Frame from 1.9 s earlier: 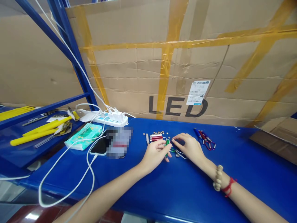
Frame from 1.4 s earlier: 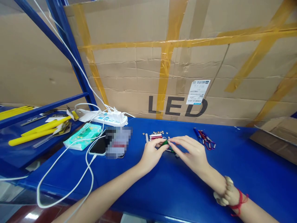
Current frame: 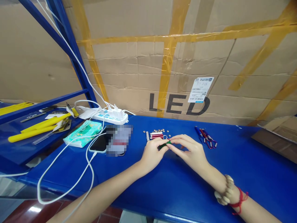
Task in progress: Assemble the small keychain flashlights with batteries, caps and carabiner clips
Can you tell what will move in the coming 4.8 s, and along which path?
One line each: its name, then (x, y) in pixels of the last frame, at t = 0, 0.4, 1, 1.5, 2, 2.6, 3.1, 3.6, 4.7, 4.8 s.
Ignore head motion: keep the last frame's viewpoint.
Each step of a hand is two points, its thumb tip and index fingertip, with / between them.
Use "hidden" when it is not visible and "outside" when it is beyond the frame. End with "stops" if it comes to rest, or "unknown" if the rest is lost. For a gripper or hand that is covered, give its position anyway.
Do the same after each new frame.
green flashlight body: (164, 146) (163, 148) (175, 154) (173, 150) (171, 148) (166, 146) (163, 143) (162, 144) (166, 143) (166, 143)
small silver button battery: hidden hidden hidden hidden (175, 140) (176, 134) (169, 140) hidden hidden hidden
left hand: (169, 145)/(173, 142) (169, 147)/(174, 146) (179, 155)/(182, 159) (177, 152)/(178, 157) (175, 150)/(176, 154) (172, 147)/(175, 145) (169, 143)/(172, 140) (168, 145)/(172, 142) (171, 143)/(171, 143) (171, 143)/(171, 143)
right hand: (170, 145)/(170, 145) (170, 145)/(171, 147) (177, 137)/(171, 133) (175, 140)/(170, 135) (175, 140)/(175, 141) (177, 136)/(175, 136) (174, 144)/(171, 142) (170, 146)/(168, 144) (174, 136)/(171, 132) (174, 136)/(170, 132)

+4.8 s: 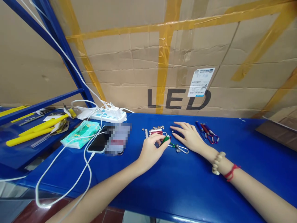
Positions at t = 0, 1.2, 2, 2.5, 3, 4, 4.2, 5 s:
green flashlight body: (165, 140) (164, 141) (163, 141) (162, 137) (158, 133) (156, 130) (156, 129) (161, 134)
left hand: (170, 140)/(170, 140) (169, 142)/(170, 138) (168, 141)/(170, 137) (165, 138)/(167, 137) (164, 134)/(161, 132) (162, 129)/(162, 135) (159, 128)/(160, 135) (165, 133)/(161, 147)
right hand: (174, 132)/(170, 128) (173, 136)/(171, 136) (172, 142)/(167, 140) (173, 139)/(171, 139) (171, 145)/(173, 145) (168, 148)/(162, 145) (168, 148)/(162, 147) (168, 149)/(165, 150)

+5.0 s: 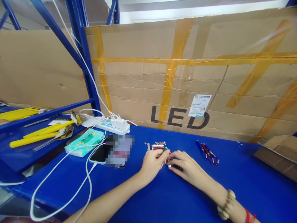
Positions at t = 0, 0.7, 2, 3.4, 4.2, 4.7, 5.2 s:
green flashlight body: (165, 150) (168, 154) (167, 157) (169, 164) (157, 149) (155, 146) (158, 152)
small silver button battery: hidden (178, 151) (175, 155) (177, 164) hidden hidden hidden
left hand: (169, 149)/(164, 163) (170, 153)/(172, 162) (173, 157)/(176, 156) (174, 166)/(170, 168) (164, 145)/(164, 145) (160, 143)/(158, 141) (166, 147)/(168, 148)
right hand: (170, 166)/(167, 167) (178, 150)/(178, 151) (175, 155)/(175, 156) (175, 162)/(178, 167) (177, 151)/(178, 153) (176, 169)/(175, 163) (174, 161)/(172, 163)

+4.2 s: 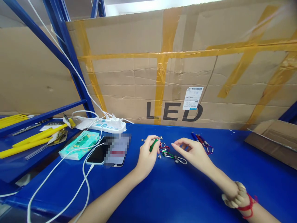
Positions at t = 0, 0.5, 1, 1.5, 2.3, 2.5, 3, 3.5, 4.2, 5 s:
green flashlight body: (153, 145) (151, 142) (153, 147) (150, 143) (150, 146) (151, 146) (154, 147) (157, 150) (164, 157) (158, 151)
green carabiner clip with cap: (170, 155) (170, 155) (170, 155) (170, 155) (163, 149) (163, 151) (163, 149) (165, 151) (167, 148) (166, 148)
left hand: (159, 141)/(160, 140) (156, 139)/(154, 137) (162, 142)/(164, 143) (157, 139)/(157, 147) (161, 144)/(155, 147) (162, 145)/(157, 147) (162, 145)/(158, 148) (166, 149)/(162, 152) (167, 161)/(170, 156) (161, 154)/(161, 155)
right hand: (172, 144)/(174, 147) (173, 162)/(171, 156) (170, 155)/(169, 156) (171, 155)/(170, 158) (171, 152)/(169, 154) (170, 154)/(168, 155) (170, 155)/(163, 146) (169, 154)/(163, 152) (173, 152)/(166, 146) (168, 154)/(164, 138)

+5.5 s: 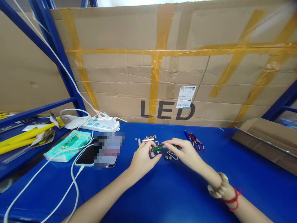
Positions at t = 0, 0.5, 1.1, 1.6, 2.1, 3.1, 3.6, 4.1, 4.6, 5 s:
green flashlight body: (157, 149) (201, 131) (199, 136) stops
green carabiner clip with cap: (165, 147) (184, 146) (205, 145) stops
red flashlight body: (149, 145) (149, 145) (149, 145) (149, 143) (159, 154) (158, 147) (156, 147) (157, 149) stops
small silver button battery: hidden hidden hidden hidden hidden hidden (164, 144) (166, 138) (160, 143) hidden
left hand: (159, 154)/(156, 149) (153, 151)/(154, 146) (149, 149)/(152, 144) (146, 145)/(149, 143) (159, 157)/(161, 152) (158, 150)/(159, 145) stops
right hand: (166, 145)/(162, 146) (204, 129)/(203, 130) (205, 140)/(202, 137) (168, 143)/(163, 139) (157, 150)/(152, 138) (164, 143)/(162, 143) (164, 144)/(165, 144) (167, 139)/(165, 139) (164, 147)/(160, 145) (163, 147)/(161, 146)

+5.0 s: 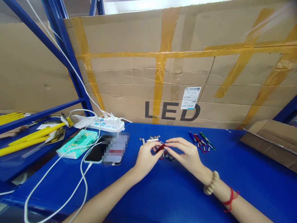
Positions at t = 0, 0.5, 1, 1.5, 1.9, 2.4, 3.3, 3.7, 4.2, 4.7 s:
red flashlight body: (160, 149) (159, 150) (145, 132) (150, 141) (154, 144) (156, 146) (155, 146) (155, 148) (146, 134) (154, 142)
left hand: (162, 150)/(164, 146) (162, 151)/(164, 149) (147, 133)/(147, 131) (155, 141)/(153, 140) (159, 146)/(159, 145) (160, 148)/(160, 146) (156, 149)/(158, 144) (157, 149)/(159, 146) (148, 136)/(148, 135) (158, 143)/(156, 141)
right hand: (167, 147)/(165, 146) (165, 150)/(165, 150) (169, 141)/(165, 139) (164, 140)/(160, 137) (167, 141)/(166, 142) (167, 143)/(167, 144) (163, 145)/(161, 146) (161, 146)/(160, 146) (160, 136)/(155, 137) (166, 142)/(167, 143)

